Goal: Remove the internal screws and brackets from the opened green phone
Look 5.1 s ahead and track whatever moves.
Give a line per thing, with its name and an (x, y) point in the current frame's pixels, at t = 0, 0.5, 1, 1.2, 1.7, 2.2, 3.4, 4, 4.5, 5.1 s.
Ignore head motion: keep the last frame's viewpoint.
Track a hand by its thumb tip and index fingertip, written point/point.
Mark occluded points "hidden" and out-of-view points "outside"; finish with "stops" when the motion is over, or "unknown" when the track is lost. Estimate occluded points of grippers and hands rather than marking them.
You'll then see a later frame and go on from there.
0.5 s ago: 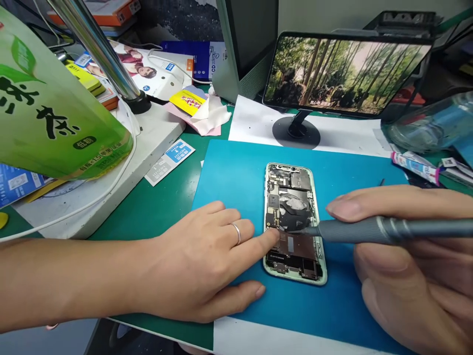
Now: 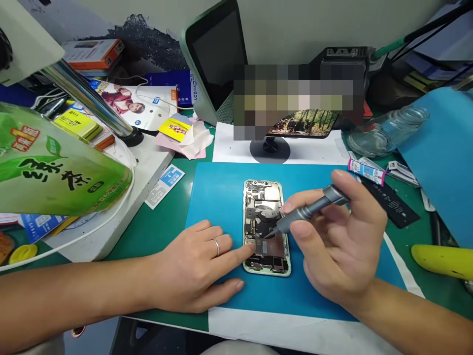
silver precision screwdriver: (305, 212) (320, 223) (331, 231) (327, 210) (310, 211) (299, 211) (296, 221) stops
dark gray ribbed screwdriver: hidden hidden hidden hidden hidden hidden (324, 213) (324, 213) (326, 215) (394, 260)
light gray precision screwdriver: hidden hidden hidden hidden hidden hidden (340, 228) (356, 241) (356, 239) (357, 236)
left hand: (240, 277)/(252, 249) (243, 278)/(226, 265) (259, 270)/(227, 257) (265, 267)/(228, 254) (264, 263)/(231, 258) (262, 262)/(231, 258) stops

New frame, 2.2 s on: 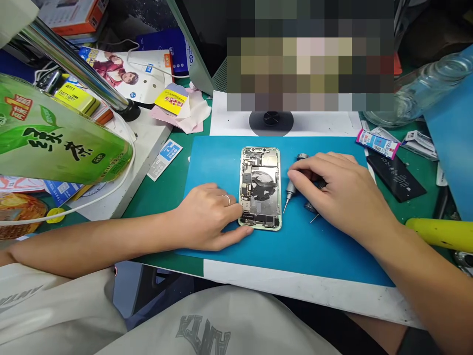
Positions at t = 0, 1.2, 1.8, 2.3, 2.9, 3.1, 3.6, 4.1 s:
silver precision screwdriver: (293, 182) (286, 190) stops
dark gray ribbed screwdriver: hidden (323, 187) (323, 187) (324, 188) (382, 229) (402, 228) (341, 224) (320, 205)
light gray precision screwdriver: hidden (336, 201) (352, 214) (349, 210) (344, 204) (344, 204) (344, 204) (348, 202)
right hand: (292, 172)/(290, 177) (330, 197)/(346, 178) (342, 215)/(352, 206) (315, 207)/(316, 182) (408, 230)/(398, 197) (407, 215)/(429, 182) (331, 214)/(339, 175) (347, 200)/(343, 166)

